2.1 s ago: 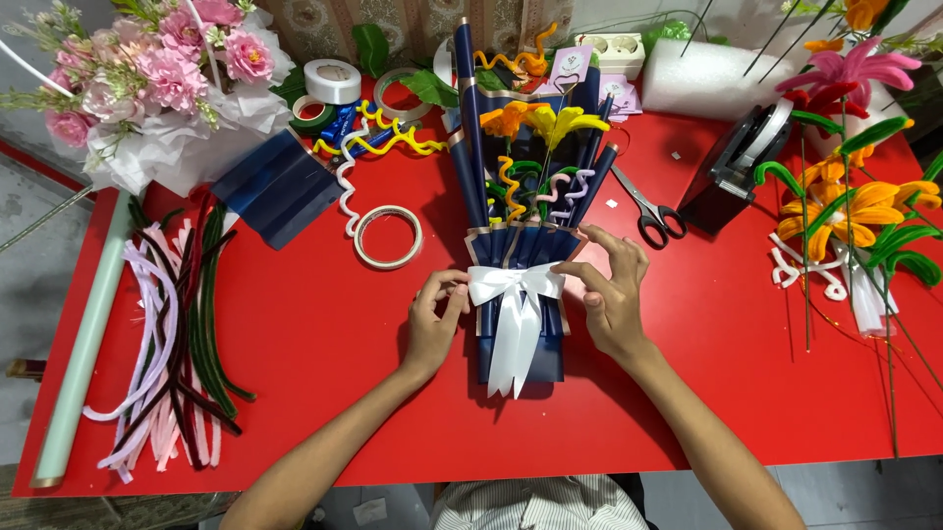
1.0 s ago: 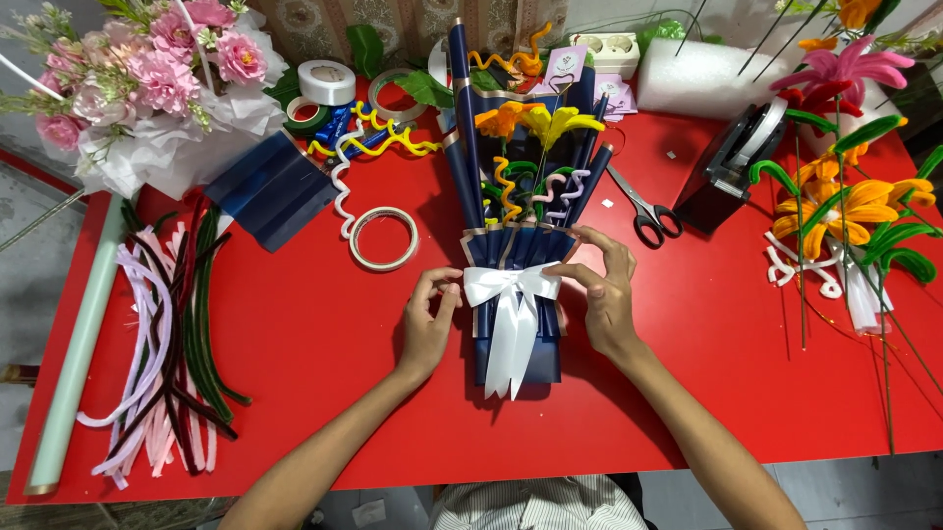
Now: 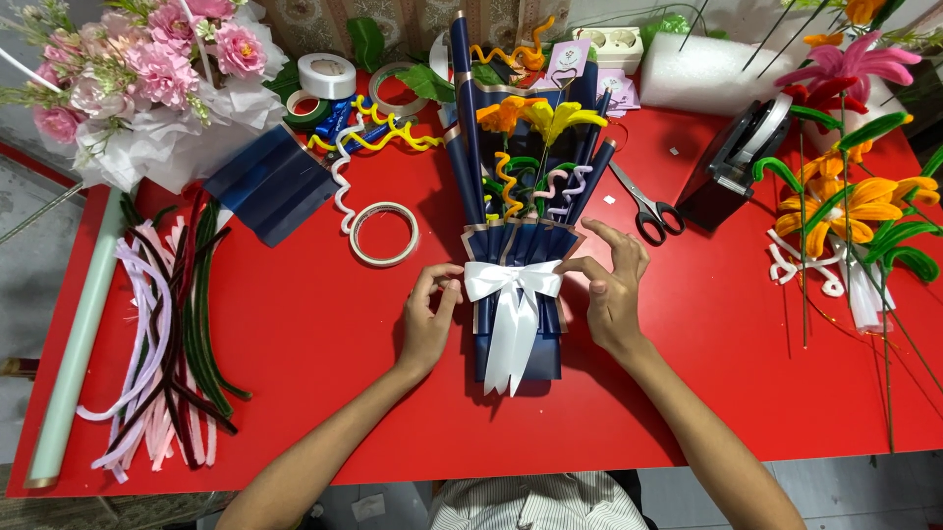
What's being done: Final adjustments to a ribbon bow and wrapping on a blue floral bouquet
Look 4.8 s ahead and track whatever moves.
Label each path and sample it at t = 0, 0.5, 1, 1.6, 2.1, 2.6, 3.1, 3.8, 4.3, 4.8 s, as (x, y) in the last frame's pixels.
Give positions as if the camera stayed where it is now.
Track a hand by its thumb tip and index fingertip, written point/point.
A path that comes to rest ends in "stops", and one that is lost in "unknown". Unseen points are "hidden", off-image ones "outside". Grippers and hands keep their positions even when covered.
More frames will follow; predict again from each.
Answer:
right hand: (599, 287)/(559, 272) (613, 285)/(565, 266) (569, 276)/(557, 271) (579, 272)/(560, 273) (589, 267)/(564, 270) (609, 259)/(574, 265) (574, 291)/(548, 272) (581, 288)/(551, 269) stops

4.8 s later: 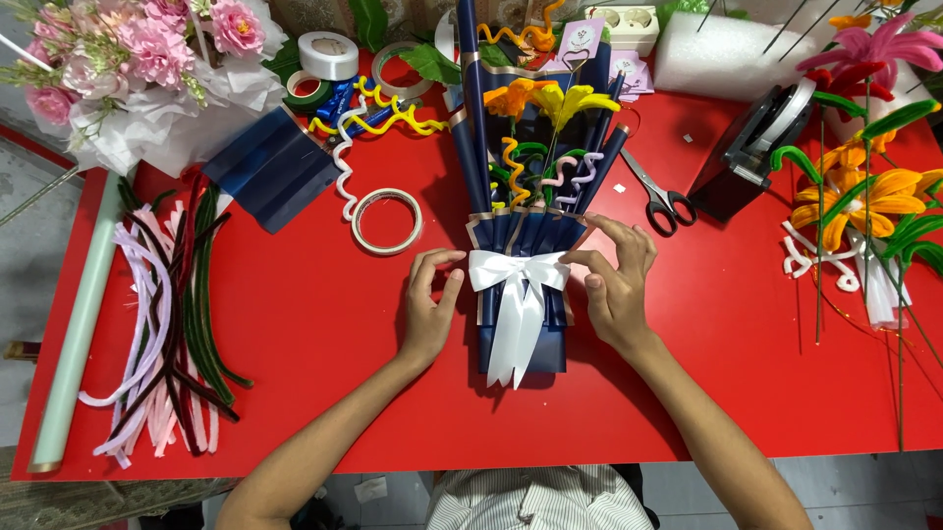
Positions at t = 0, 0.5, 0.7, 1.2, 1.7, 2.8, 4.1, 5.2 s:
right hand: (592, 279)/(566, 263) (588, 273)/(567, 270) (590, 274)/(568, 268) (578, 284)/(549, 267) (583, 278)/(560, 270) (604, 270)/(581, 274) (611, 284)/(580, 275) (577, 302)/(547, 264)

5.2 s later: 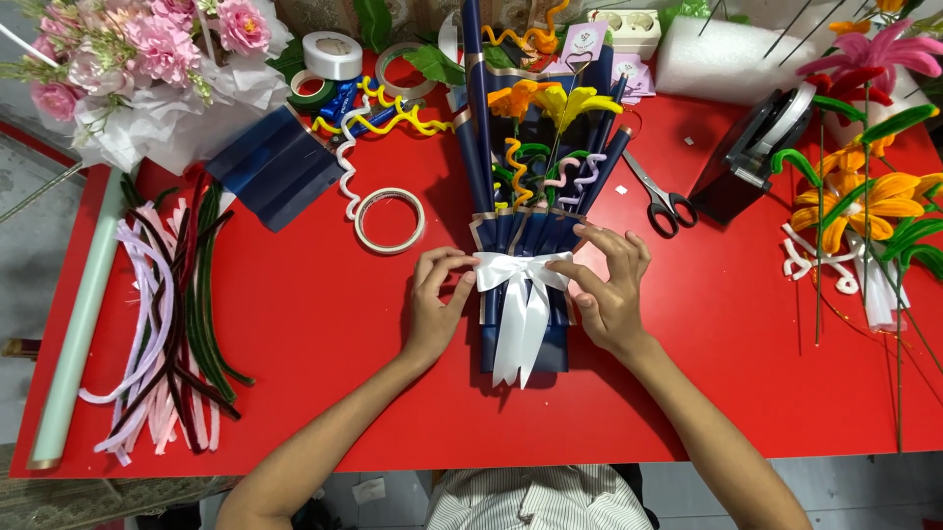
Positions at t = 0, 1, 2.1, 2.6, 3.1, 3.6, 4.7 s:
left hand: (473, 274)/(477, 264) (471, 274)/(478, 262) (501, 290)/(512, 265) (519, 267)/(523, 252) (530, 239)/(520, 222) (517, 234)/(520, 220) (501, 309)/(484, 274)
right hand: (581, 302)/(550, 264) (588, 299)/(556, 262) (552, 286)/(548, 245) (546, 278)/(551, 249) (549, 276)/(550, 248) (568, 285)/(549, 247) (566, 303)/(565, 289)

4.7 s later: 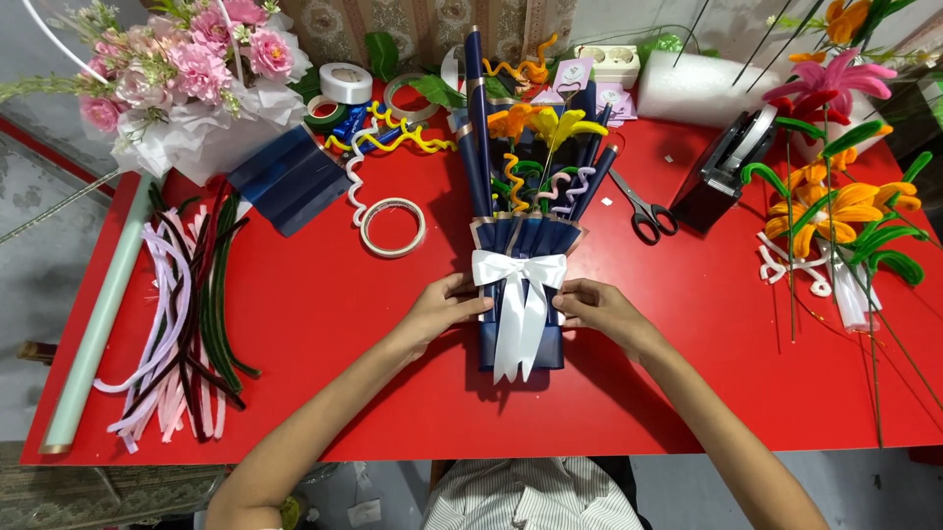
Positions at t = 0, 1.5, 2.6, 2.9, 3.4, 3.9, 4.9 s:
blue-wrapped flower bouquet with white bow: (528, 206) (531, 71) (536, 79) stops
left hand: (495, 301)/(480, 274) (491, 213)/(483, 169) (497, 214)/(494, 174) (495, 215)/(494, 179) (497, 216)/(493, 176) (496, 215)/(494, 181) (487, 217)/(485, 184)
right hand: (556, 298)/(556, 290) (563, 207)/(573, 156) (580, 59)/(593, 70) (578, 54)/(586, 69) (583, 57)/(584, 73) (665, 44)/(647, 25) (630, 28)/(625, 39)

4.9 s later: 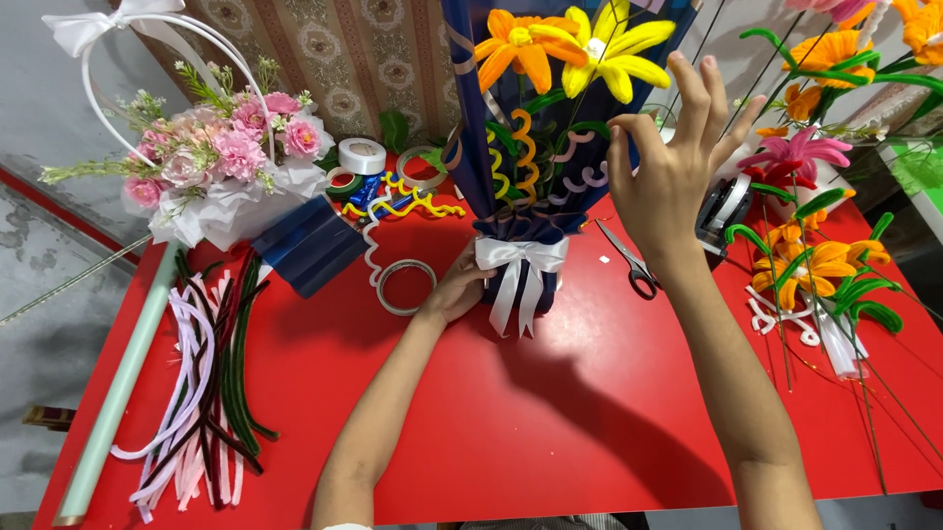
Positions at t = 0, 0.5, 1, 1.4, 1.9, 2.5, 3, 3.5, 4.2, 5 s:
right hand: (622, 121)/(618, 130) (541, 151)/(550, 148) (540, 150)/(547, 137) (537, 157)/(542, 137) (545, 185)/(537, 133) (509, 188)/(492, 140) (523, 181)/(504, 135) (546, 192)/(529, 141) (547, 196)/(526, 151) (544, 194)/(521, 153)

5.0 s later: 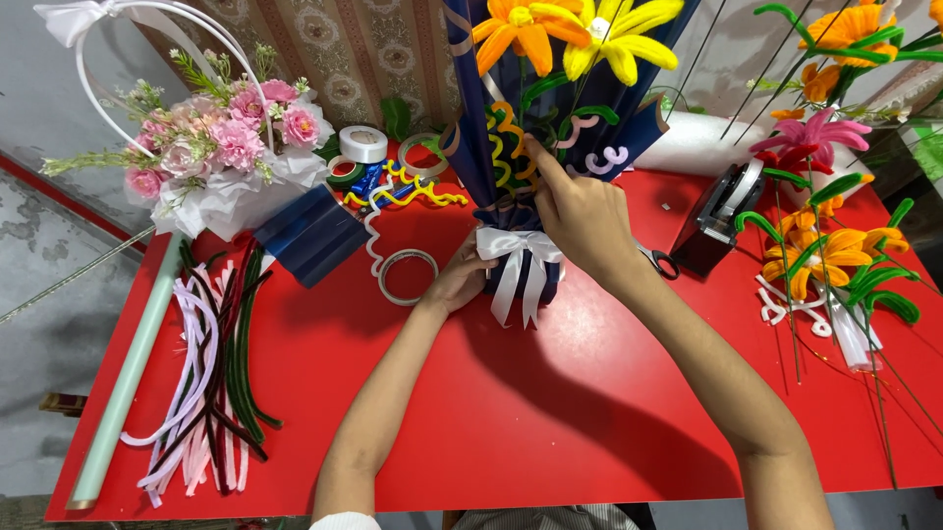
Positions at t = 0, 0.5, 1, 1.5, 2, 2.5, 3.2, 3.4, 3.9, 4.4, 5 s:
right hand: (546, 186)/(522, 143) (549, 182)/(527, 144) (545, 182)/(526, 149) (542, 183)/(523, 156) (544, 186)/(527, 163) (544, 184)/(524, 156) (558, 184)/(535, 145) (548, 192)/(523, 151) (544, 188)/(525, 142) (576, 191)/(557, 147) (560, 186)/(543, 133)

